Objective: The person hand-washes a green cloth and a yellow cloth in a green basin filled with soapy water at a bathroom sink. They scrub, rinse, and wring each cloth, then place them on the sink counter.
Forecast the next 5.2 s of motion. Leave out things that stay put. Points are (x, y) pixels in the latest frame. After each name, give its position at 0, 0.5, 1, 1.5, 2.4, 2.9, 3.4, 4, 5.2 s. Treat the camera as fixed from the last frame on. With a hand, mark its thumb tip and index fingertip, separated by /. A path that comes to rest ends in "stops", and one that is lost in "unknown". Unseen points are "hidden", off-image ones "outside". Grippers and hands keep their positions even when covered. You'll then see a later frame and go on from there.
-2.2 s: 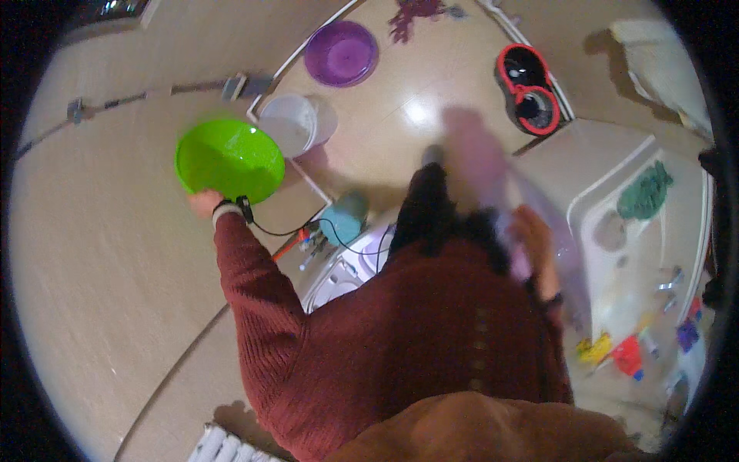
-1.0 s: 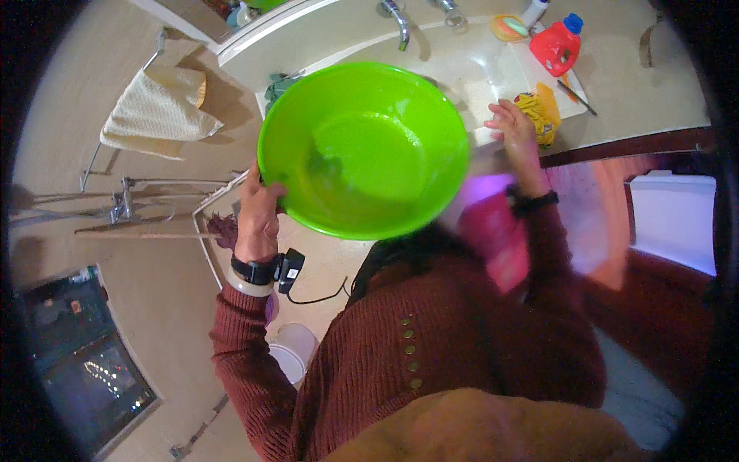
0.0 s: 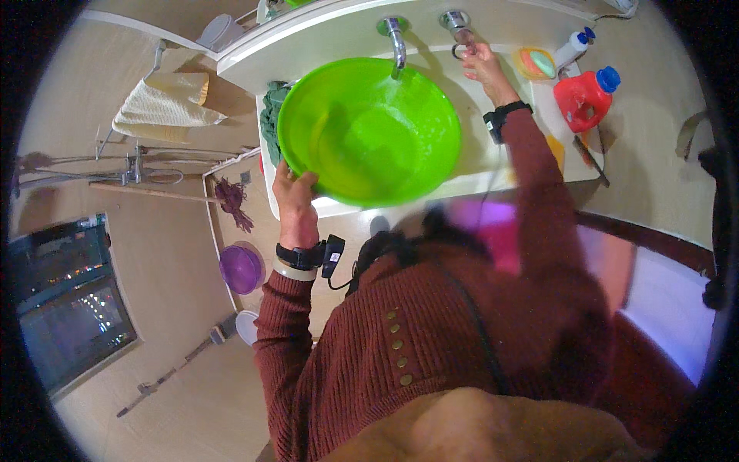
green plastic basin: (369, 132) (392, 139) (346, 115) (365, 118) (354, 148) (316, 125) (282, 178) (240, 268) (203, 366)
left hand: (311, 171)/(301, 150) (319, 181)/(317, 162) (302, 158)/(296, 139) (304, 166)/(304, 151) (290, 195)/(284, 176) (284, 218)/(273, 202) (267, 265)/(253, 252) (244, 331)/(235, 331) (204, 392)/(201, 396)
right hand: (462, 52)/(464, 46) (467, 54)/(462, 52) (462, 51)/(459, 52) (464, 53)/(461, 52) (458, 53)/(456, 54) (451, 67)/(448, 65) (440, 83)/(434, 80) (416, 100)/(414, 96) (406, 153)/(424, 133)

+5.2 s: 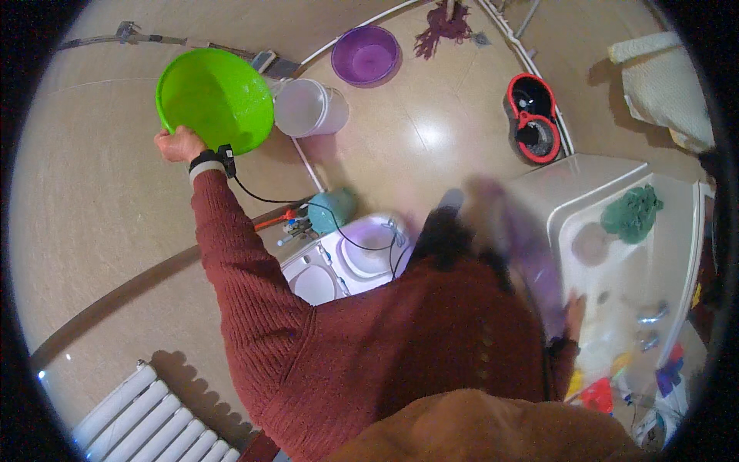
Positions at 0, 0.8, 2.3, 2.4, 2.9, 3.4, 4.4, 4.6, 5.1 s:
green plastic basin: (216, 102) (246, 67) (594, 329) (594, 328) (603, 315) (595, 301) stops
yellow patterned cloth: (574, 382) (574, 382) (574, 382) (574, 382) (574, 382) (554, 380) (604, 342) (584, 313) (584, 313)
flat orange comb-like tool: hidden hidden (564, 388) (564, 393) (566, 399) (562, 405) stops
left hand: (177, 130)/(168, 132) (186, 121)/(189, 119) (597, 292)/(602, 287) (597, 292)/(602, 286) (591, 285)/(598, 280) (575, 275)/(578, 261) (569, 282)/(571, 273) stops
right hand: (572, 290)/(582, 294) (570, 289)/(577, 294) (554, 379)/(561, 390) (552, 384)/(561, 397) (557, 392)/(562, 402) (550, 377)/(557, 382) (630, 362)/(641, 353) (626, 337)/(630, 333) (609, 328)/(621, 326)

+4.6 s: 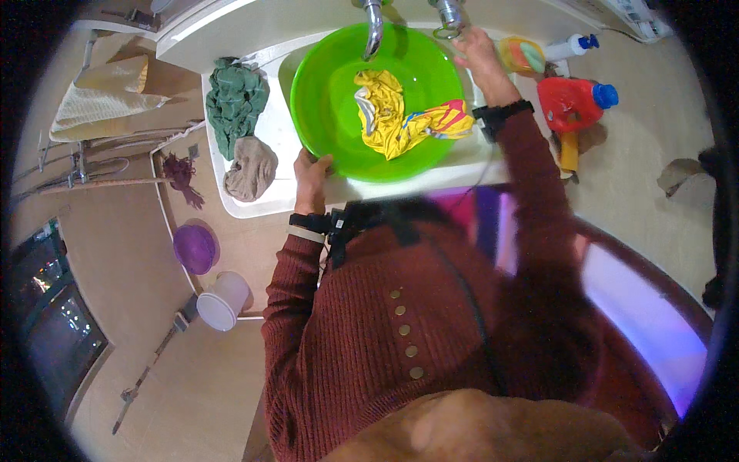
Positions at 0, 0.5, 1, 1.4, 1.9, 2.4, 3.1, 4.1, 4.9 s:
yellow patterned cloth: (398, 115) (398, 115) (382, 108) (360, 99) (353, 120) (356, 96) (341, 107) (354, 99) (346, 104)
left hand: (329, 155)/(325, 145) (325, 155)/(322, 147) (323, 154)/(321, 145) (299, 146)/(284, 127) (324, 112)/(337, 111) (332, 96)/(338, 90) (334, 100)/(345, 94) (328, 103)/(325, 99) (327, 99)/(336, 104)
right hand: (448, 37)/(451, 27) (441, 66)/(446, 43) (408, 80)/(395, 78) (400, 86)/(406, 63) (340, 103)/(339, 100) (379, 72)/(382, 70) (331, 90)/(337, 89) (365, 75)/(377, 64) (360, 94)/(368, 79)

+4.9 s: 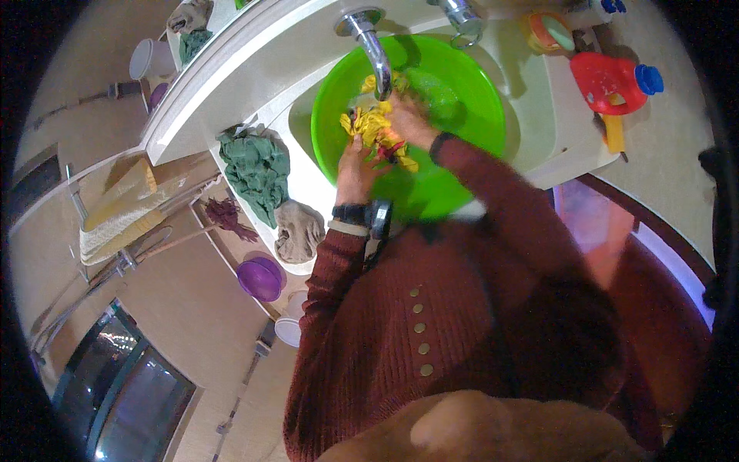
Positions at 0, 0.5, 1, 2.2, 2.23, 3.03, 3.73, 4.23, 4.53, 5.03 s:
yellow patterned cloth: (374, 127) (378, 131) (355, 148) (364, 128) (359, 134) (385, 111) (391, 132) (370, 132) (367, 160) (370, 125)
left hand: (354, 136)/(364, 134) (355, 136)/(364, 129) (359, 144)/(364, 136) (359, 143)/(363, 137) (361, 144)/(363, 137) (363, 145)/(367, 141) (351, 134)/(352, 121) (361, 142)/(361, 141) (353, 135)/(371, 129) (356, 137)/(367, 137)
right hand: (385, 114)/(388, 94) (374, 102)/(378, 90) (350, 167)/(350, 156) (376, 135)/(373, 118) (366, 151)/(362, 133) (400, 122)/(394, 112) (399, 105)/(382, 103) (364, 129)/(362, 121) (360, 156)/(357, 149) (370, 122)/(370, 110)

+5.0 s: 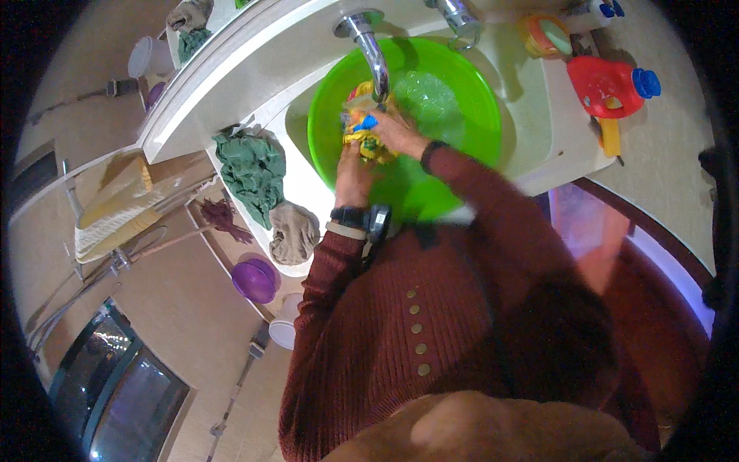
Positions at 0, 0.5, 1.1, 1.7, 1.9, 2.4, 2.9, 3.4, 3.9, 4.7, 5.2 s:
yellow patterned cloth: (366, 127) (377, 128) (360, 151) (354, 152) (362, 136) (357, 156) (370, 127) (370, 132) (354, 147) (362, 157) (373, 127)
left hand: (352, 139)/(363, 139) (363, 147)/(363, 128) (353, 140)/(358, 125) (348, 148)/(362, 140) (353, 142)/(358, 133) (351, 147)/(362, 140) (352, 145)/(360, 145) (349, 137)/(354, 127) (354, 142)/(365, 137) (336, 142)/(356, 135) (339, 144)/(344, 140)
right hand: (367, 124)/(367, 112) (381, 106)/(377, 98) (355, 151)/(350, 140) (357, 182)/(346, 163) (355, 124)/(357, 114) (356, 182)/(349, 157) (388, 116)/(377, 102) (372, 120)/(379, 107) (355, 154)/(348, 148) (356, 166)/(348, 156) (387, 105)/(393, 86)

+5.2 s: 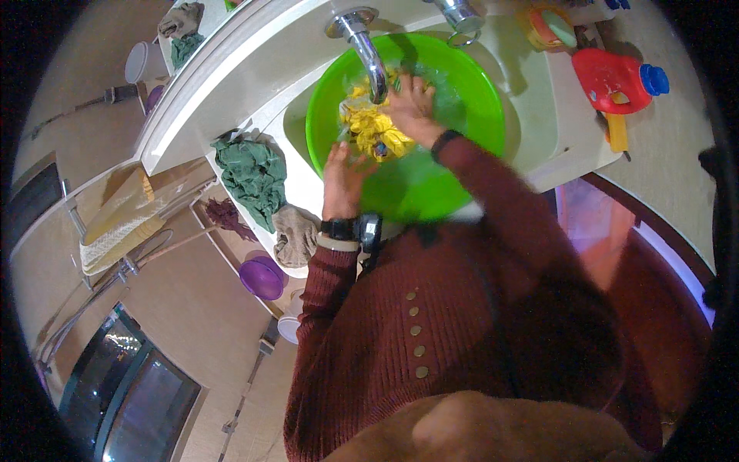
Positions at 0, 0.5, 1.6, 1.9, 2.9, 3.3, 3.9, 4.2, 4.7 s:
yellow patterned cloth: (374, 125) (370, 145) (367, 124) (362, 148) (370, 111) (371, 102) (374, 100) (369, 98) (365, 100)
left hand: (339, 145)/(345, 140) (358, 142)/(366, 131) (352, 142)/(359, 139) (355, 144)/(362, 135) (352, 117)/(372, 103) (378, 107)/(376, 94) (364, 99)/(373, 88) (357, 99)/(369, 88) (352, 103)/(365, 92)
right hand: (387, 102)/(393, 82) (345, 128)/(354, 120) (374, 127)/(372, 107) (342, 150)/(348, 134) (379, 90)/(363, 90) (355, 96)/(358, 79) (380, 97)/(372, 76) (424, 94)/(412, 65) (464, 51)/(450, 49)

